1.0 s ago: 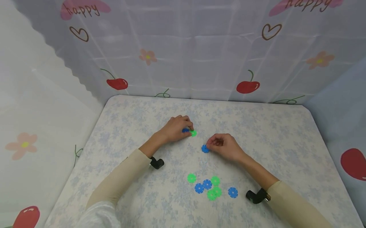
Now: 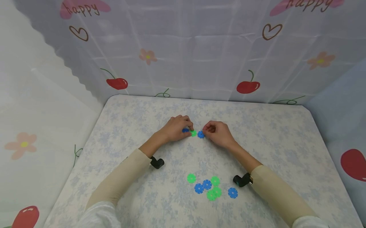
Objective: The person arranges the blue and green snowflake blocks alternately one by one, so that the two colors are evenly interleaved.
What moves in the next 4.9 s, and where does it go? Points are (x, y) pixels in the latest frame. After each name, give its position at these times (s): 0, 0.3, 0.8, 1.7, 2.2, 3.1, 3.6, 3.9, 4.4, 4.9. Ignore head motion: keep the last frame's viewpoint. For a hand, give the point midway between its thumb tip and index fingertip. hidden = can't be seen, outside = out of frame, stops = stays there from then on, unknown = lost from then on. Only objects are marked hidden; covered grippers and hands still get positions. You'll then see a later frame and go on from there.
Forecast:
green snowflake block: (191, 178) (191, 178) (191, 178) (191, 178) (191, 179) (192, 176) (198, 173) (203, 165) (211, 154) (213, 147)
left hand: (194, 134) (194, 134) (194, 134) (194, 134) (194, 134) (202, 135) stops
right hand: (205, 131) (204, 131) (203, 135) (198, 160) (192, 178) (194, 174) (200, 169) (205, 163) (214, 151) (215, 144)

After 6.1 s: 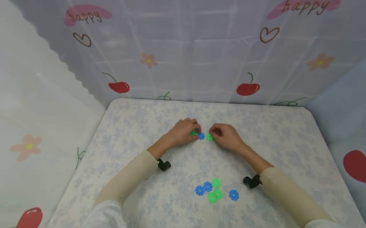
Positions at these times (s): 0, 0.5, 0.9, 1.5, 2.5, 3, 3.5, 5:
blue snowflake block: (208, 187) (208, 187) (208, 187) (208, 187) (208, 185) (210, 181) (215, 161) (216, 139)
left hand: (201, 137) (201, 137) (201, 137) (201, 136) (212, 138) stops
right hand: (211, 133) (210, 137) (209, 138) (210, 160) (210, 185) (211, 179) (218, 159) (219, 137)

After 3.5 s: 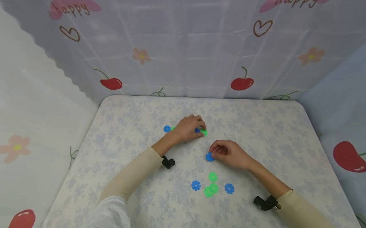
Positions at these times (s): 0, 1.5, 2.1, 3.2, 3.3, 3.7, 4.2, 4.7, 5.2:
blue snowflake block: (210, 157) (211, 135) stops
green snowflake block: (213, 177) (213, 177) (213, 177) (213, 177) (213, 177) (213, 177) (214, 171) (217, 158) (221, 144)
left hand: (207, 134) (206, 134) (206, 134) (213, 134) stops
right hand: (213, 155) (214, 132) (212, 137) (214, 168) (214, 173) (214, 177) (216, 170) (220, 155) (223, 141)

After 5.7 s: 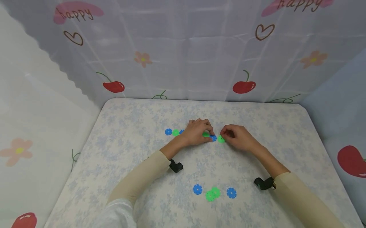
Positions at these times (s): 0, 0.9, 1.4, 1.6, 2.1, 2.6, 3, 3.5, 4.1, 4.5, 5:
blue snowflake block: (197, 189) (197, 189) (197, 189) (197, 189) (197, 190) (198, 190) (198, 191) (209, 174) (226, 156) (232, 145) (229, 140)
right hand: (223, 136) (219, 141) (207, 176) (202, 187) (199, 191) (200, 191) (201, 191) (210, 172) (228, 154) (234, 143) (232, 139)

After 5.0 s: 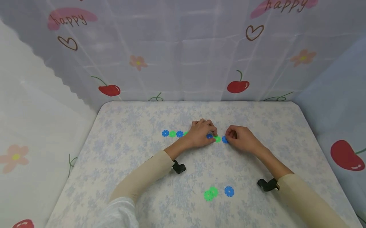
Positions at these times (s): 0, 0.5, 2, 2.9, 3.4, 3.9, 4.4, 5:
green snowflake block: (209, 196) (209, 196) (209, 196) (209, 196) (215, 184) (226, 169) (230, 154) (233, 142)
right hand: (228, 138) (228, 137) (213, 194) (210, 197) (217, 181) (227, 167) (233, 153) (235, 140)

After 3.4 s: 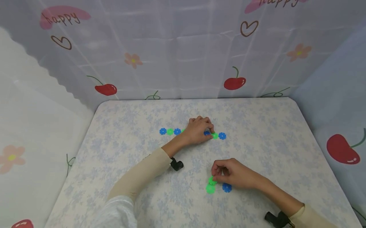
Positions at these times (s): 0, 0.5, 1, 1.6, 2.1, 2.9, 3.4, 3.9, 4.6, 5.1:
green snowflake block: (213, 181) (223, 165) (228, 151) (230, 139) stops
blue snowflake block: (227, 187) (227, 187) (227, 187) (227, 187) (227, 187) (227, 187) (227, 187) (227, 187) (229, 169) (234, 150)
right hand: (215, 178) (225, 164) (230, 150) (232, 137) (233, 134) (233, 134) (227, 172) (227, 187) (231, 165) (236, 148)

